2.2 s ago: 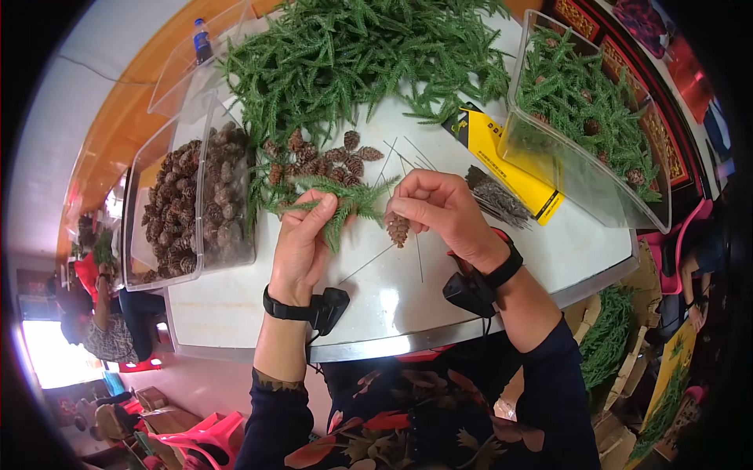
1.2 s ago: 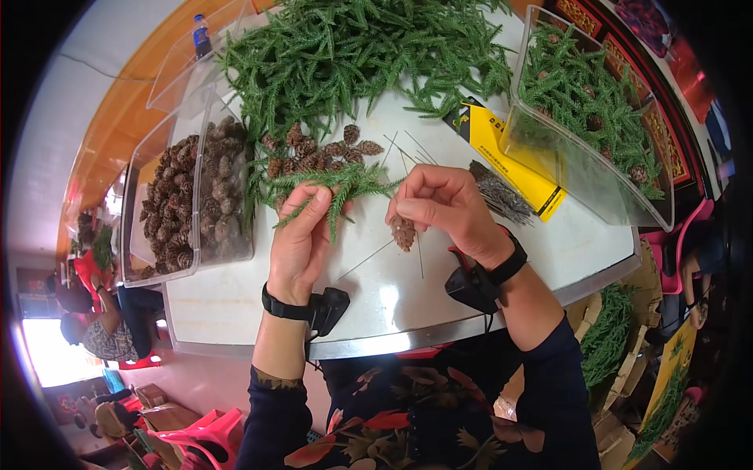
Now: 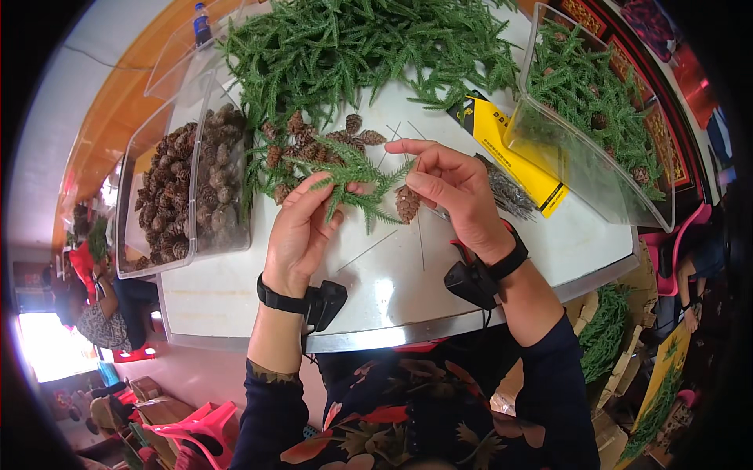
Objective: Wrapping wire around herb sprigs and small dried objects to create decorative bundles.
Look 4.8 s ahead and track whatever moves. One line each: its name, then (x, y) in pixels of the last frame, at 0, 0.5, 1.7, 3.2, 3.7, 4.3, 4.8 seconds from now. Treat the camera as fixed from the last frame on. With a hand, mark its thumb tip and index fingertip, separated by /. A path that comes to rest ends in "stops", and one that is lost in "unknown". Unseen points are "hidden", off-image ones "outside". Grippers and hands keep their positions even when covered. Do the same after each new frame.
green pine sprig: (355, 180) (351, 180) (359, 178) (376, 183) (370, 179) (373, 169) (368, 177)
small wired pine cone: (407, 204) (392, 243) hidden (370, 269) (409, 274) (404, 270) (402, 262)
left hand: (324, 181)/(341, 175) (326, 190)/(335, 179) (330, 182)/(345, 170) (343, 183)/(357, 170) (332, 174)/(345, 161) (344, 179)/(347, 155) (352, 184)/(349, 158)
right hand: (415, 177)/(412, 185) (398, 226)/(403, 225) (391, 231)/(395, 226) (375, 257)/(379, 256) (420, 259)/(417, 262) (420, 254)/(418, 250) (407, 239)/(404, 238)

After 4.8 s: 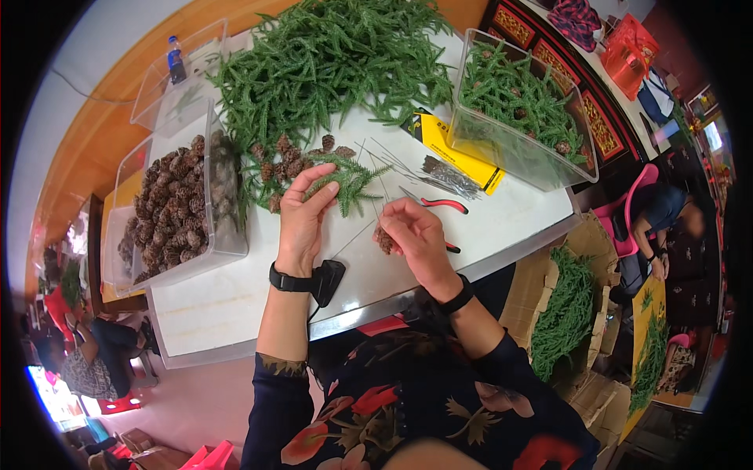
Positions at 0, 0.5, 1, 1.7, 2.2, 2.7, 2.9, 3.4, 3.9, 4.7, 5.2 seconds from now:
green pine sprig: (347, 181) (348, 191) (359, 201) (375, 209) (334, 228) (322, 233) (322, 235) (332, 235) (344, 240) (337, 240) (338, 232)
small wired pine cone: (384, 240) (373, 197) (385, 197) (400, 193) (421, 218) (383, 267) (384, 267) (364, 275) (370, 270) (396, 259) (386, 272)
left hand: (336, 187)/(330, 168) (341, 192)/(336, 168) (339, 190)/(336, 173) (343, 204)/(360, 196) (314, 245)/(310, 231) (309, 250)/(306, 245) (310, 255)/(303, 249) (331, 252)/(322, 246) (324, 254)/(328, 248) (317, 256)/(319, 252) (329, 264)/(322, 253)
right hand: (385, 221)/(383, 221) (371, 176)/(368, 180) (390, 176)/(384, 184) (402, 176)/(393, 182) (429, 192)/(413, 200) (384, 245)/(372, 249) (383, 246)/(372, 249) (365, 259)/(361, 258) (374, 249)/(369, 252) (401, 236)/(392, 242) (389, 251)/(382, 251)

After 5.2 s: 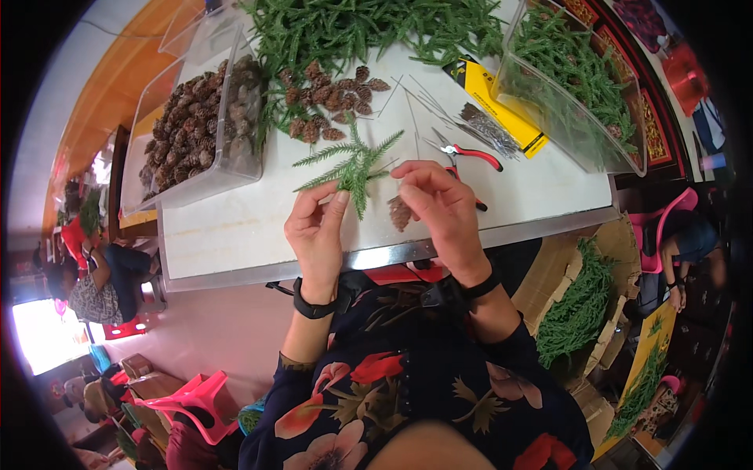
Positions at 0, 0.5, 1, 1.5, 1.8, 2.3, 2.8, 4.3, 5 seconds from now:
green pine sprig: (356, 163) (369, 173) (355, 180) (354, 179) (349, 180) (345, 186) (342, 183) (354, 200) (368, 190)
small wired pine cone: (400, 213) (378, 219) (385, 221) (389, 226) (389, 229) (396, 238) (411, 235) (410, 220) (395, 223)
left hand: (342, 196)/(336, 184) (354, 203)/(346, 184) (336, 197)/(325, 177) (333, 195)/(322, 174) (328, 197)/(324, 183) (310, 192)/(318, 192) (308, 188)/(313, 184) (338, 208)/(333, 191) (349, 213)/(341, 183)
right hand: (407, 190)/(400, 189) (381, 196)/(375, 199) (387, 200)/(383, 204) (390, 207)/(387, 209) (389, 210)/(384, 214) (396, 212)/(395, 222) (413, 205)/(409, 213) (408, 192)/(402, 197) (388, 199)/(388, 199)

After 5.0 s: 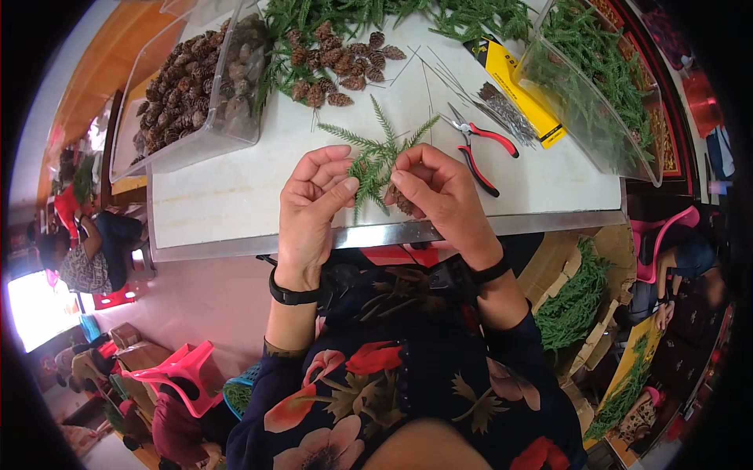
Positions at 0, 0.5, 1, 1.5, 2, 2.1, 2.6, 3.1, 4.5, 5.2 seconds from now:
green pine sprig: (376, 161) (360, 189) (372, 181) (375, 187) (354, 188) (349, 187) (342, 176) (325, 169) (361, 175) (364, 181)
small wired pine cone: (404, 200) (382, 195) (396, 194) (416, 178) (404, 184) (403, 185) (400, 186) (402, 191) (389, 202) hidden
left hand: (353, 185)/(346, 151) (352, 179)/(345, 150) (351, 184)/(352, 156) (350, 187)/(355, 159) (330, 170)/(344, 152) (320, 163)/(341, 151) (295, 153)/(330, 143) (317, 190)/(312, 173) (340, 188)/(342, 174) (342, 185)/(345, 172)
right hand: (398, 173)/(397, 173) (389, 185)/(388, 181) (412, 183)/(410, 177) (438, 160)/(430, 159) (420, 160)/(414, 161) (419, 160)/(411, 163) (413, 166)/(410, 168) (413, 171)/(408, 173) (397, 195)/(401, 189) unknown

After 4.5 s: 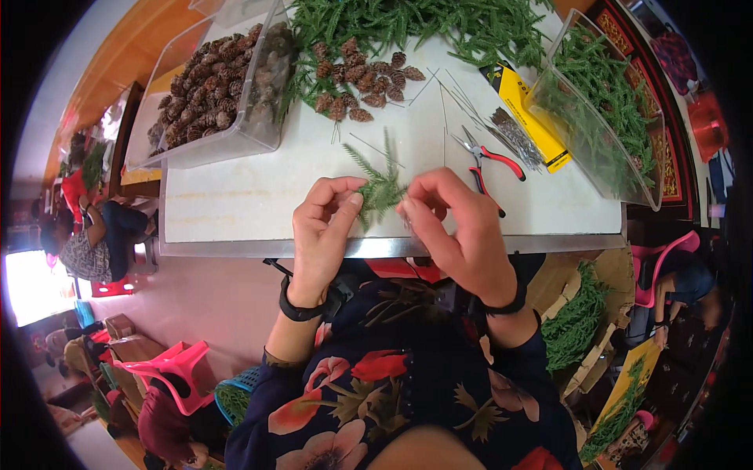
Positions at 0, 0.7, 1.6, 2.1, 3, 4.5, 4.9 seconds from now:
green pine sprig: (380, 188) (381, 194) (385, 214) (385, 202) (385, 216) (408, 203) (406, 215)
left hand: (358, 199)/(361, 185) (360, 196)/(364, 184) (378, 218)/(384, 208) (367, 203)/(358, 178) (373, 211)/(374, 192) (396, 207)/(398, 201) (401, 212)/(404, 207)

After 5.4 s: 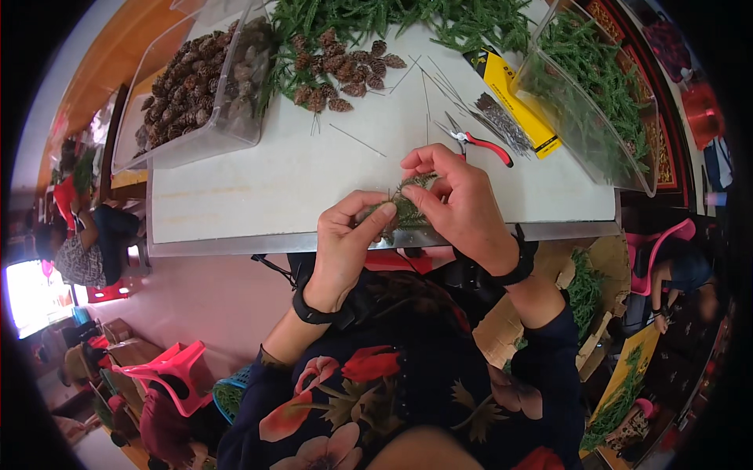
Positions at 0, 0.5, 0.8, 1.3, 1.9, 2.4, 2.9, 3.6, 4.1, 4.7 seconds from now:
green pine sprig: (404, 207) (408, 221) (408, 235) (392, 233) (419, 246) (402, 244) (402, 280) (389, 238) (392, 245) (386, 212)
small wired pine cone: hidden hidden hidden hidden hidden hidden (366, 263) (368, 254) (370, 248) hidden
left hand: (391, 208)/(393, 204) (394, 215)/(398, 208) (395, 223)/(402, 219) (402, 225)/(396, 219) (405, 239)/(408, 238) (393, 236)/(394, 234) (382, 237)/(396, 238) (398, 237)/(401, 236) (391, 228)/(397, 224) (386, 206)/(388, 200)
right hand: (411, 193)/(411, 167) (417, 200)/(413, 197) (411, 216)/(406, 209) (412, 217)/(415, 206) (428, 225)/(416, 216) (423, 221)/(418, 213) (410, 231)/(410, 218) (417, 225)/(414, 213) (417, 211)/(410, 201) (412, 199)/(414, 183)

